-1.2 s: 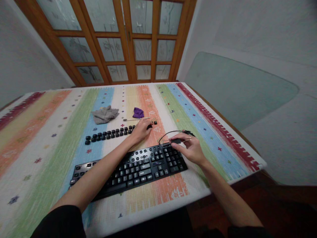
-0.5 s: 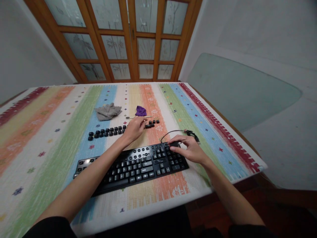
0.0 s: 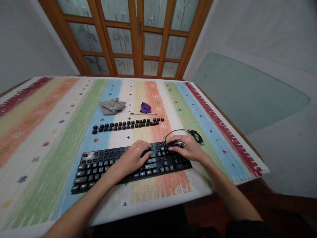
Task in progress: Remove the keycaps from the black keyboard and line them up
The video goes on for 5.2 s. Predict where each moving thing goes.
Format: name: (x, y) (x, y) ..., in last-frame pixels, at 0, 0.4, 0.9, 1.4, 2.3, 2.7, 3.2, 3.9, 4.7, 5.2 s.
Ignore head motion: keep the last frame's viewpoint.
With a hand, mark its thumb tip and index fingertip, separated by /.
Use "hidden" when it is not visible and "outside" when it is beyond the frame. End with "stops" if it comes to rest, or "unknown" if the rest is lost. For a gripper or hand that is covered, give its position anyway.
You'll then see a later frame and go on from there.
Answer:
keycap puller: (173, 143) (170, 143) (170, 141) (172, 132) (179, 133) (186, 135) (185, 138) (179, 142) (177, 134) (181, 135)
black keycap: hidden hidden hidden (164, 144) (163, 133) (159, 120) (161, 121) stops
left hand: (150, 153)/(152, 150) (151, 155)/(153, 153) (151, 157)/(153, 153) (151, 156)/(153, 153) (162, 133)/(163, 133) (161, 121)/(162, 121) (161, 123)/(162, 123) (158, 127)/(158, 128) (157, 147)/(159, 148) (169, 143)/(167, 138)
right hand: (169, 148)/(167, 145) (165, 148)/(164, 146) (164, 146)/(164, 146) (167, 136)/(169, 136) (173, 136)/(172, 134) (180, 138)/(178, 137) (180, 141)/(178, 140) (175, 145)/(172, 144) (171, 139)/(171, 139) (176, 138)/(174, 136)

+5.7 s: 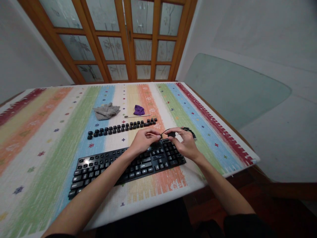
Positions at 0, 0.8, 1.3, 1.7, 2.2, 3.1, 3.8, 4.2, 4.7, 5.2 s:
keycap puller: (171, 134) (179, 133) (182, 134) (181, 134) stops
black keycap: (161, 137) (158, 124) (158, 121) stops
left hand: (160, 138)/(160, 137) (158, 127)/(159, 125) (159, 123)/(159, 123) (158, 123)/(159, 122) (156, 124)/(157, 121) (157, 124)/(156, 122) (154, 124)/(153, 121) (153, 124)/(151, 123) (151, 125)/(148, 122) (151, 126)/(149, 124)
right hand: (169, 136)/(166, 135) (173, 135)/(171, 135) (177, 137)/(176, 135) (176, 137)/(175, 135) (176, 138)/(175, 136) stops

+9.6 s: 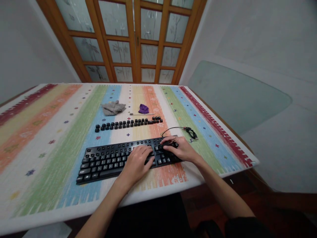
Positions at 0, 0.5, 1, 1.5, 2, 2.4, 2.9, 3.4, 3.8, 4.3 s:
keycap puller: (169, 142) (165, 145) (165, 142) (169, 142) (166, 143) (161, 144) (159, 136) (163, 130) (163, 131) (172, 125)
black keycap: hidden hidden hidden hidden hidden hidden hidden (153, 147) (155, 141) (156, 140)
left hand: (153, 157)/(154, 152) (153, 159)/(154, 154) (152, 159)/(154, 154) (152, 161)/(154, 155) (152, 161)/(154, 154) (152, 161)/(154, 154) (152, 160)/(154, 155) (151, 150)/(152, 142) (157, 143)/(157, 141) (160, 144)/(158, 132)
right hand: (165, 147)/(161, 144) (162, 149)/(159, 146) (161, 145)/(158, 143) (166, 145)/(163, 143) (163, 145)/(161, 145) (159, 148)/(156, 146) (157, 142)/(155, 142) (159, 133)/(159, 133) (162, 131)/(160, 132) (171, 125)/(169, 125)

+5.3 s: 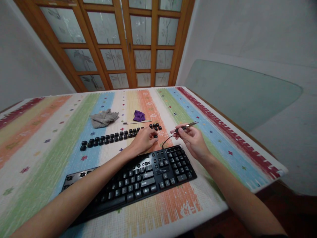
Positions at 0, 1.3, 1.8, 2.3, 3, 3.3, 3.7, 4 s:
keycap puller: (182, 128) (176, 133) (172, 148) (170, 155) (167, 159) (166, 156) (165, 151) (168, 144)
left hand: (156, 139)/(157, 137) (153, 135)/(152, 135) (152, 134)/(151, 133) (153, 161)/(156, 161) (152, 165)/(154, 165) stops
right hand: (178, 129)/(177, 129) (170, 137)/(170, 136) (167, 155)/(164, 154) (168, 161)/(165, 159) (166, 162)/(162, 162) (166, 160)/(162, 161) (163, 157)/(161, 158) (163, 153)/(163, 152)

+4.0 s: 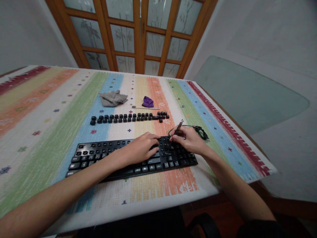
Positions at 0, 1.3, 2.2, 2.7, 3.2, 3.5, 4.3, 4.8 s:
keycap puller: (176, 130) (187, 126) (192, 125) (190, 125) (195, 123) (203, 121) (203, 122) (199, 123)
black keycap: (169, 141) (174, 131) (173, 131) (172, 135) (171, 141) (166, 133) (165, 119) (164, 120)
left hand: (159, 149)/(159, 149) (178, 134)/(176, 130) (179, 137)/(174, 130) (178, 142)/(174, 133) (177, 149)/(175, 133) (171, 138)/(169, 134) (167, 122)/(170, 119) (166, 122)/(165, 122)
right hand: (171, 138)/(170, 137) (185, 125)/(182, 127) (187, 123)/(184, 125) (185, 124)/(182, 128) (190, 121)/(189, 124) (199, 119)/(198, 122) (197, 120)/(196, 124) (194, 121)/(192, 125)

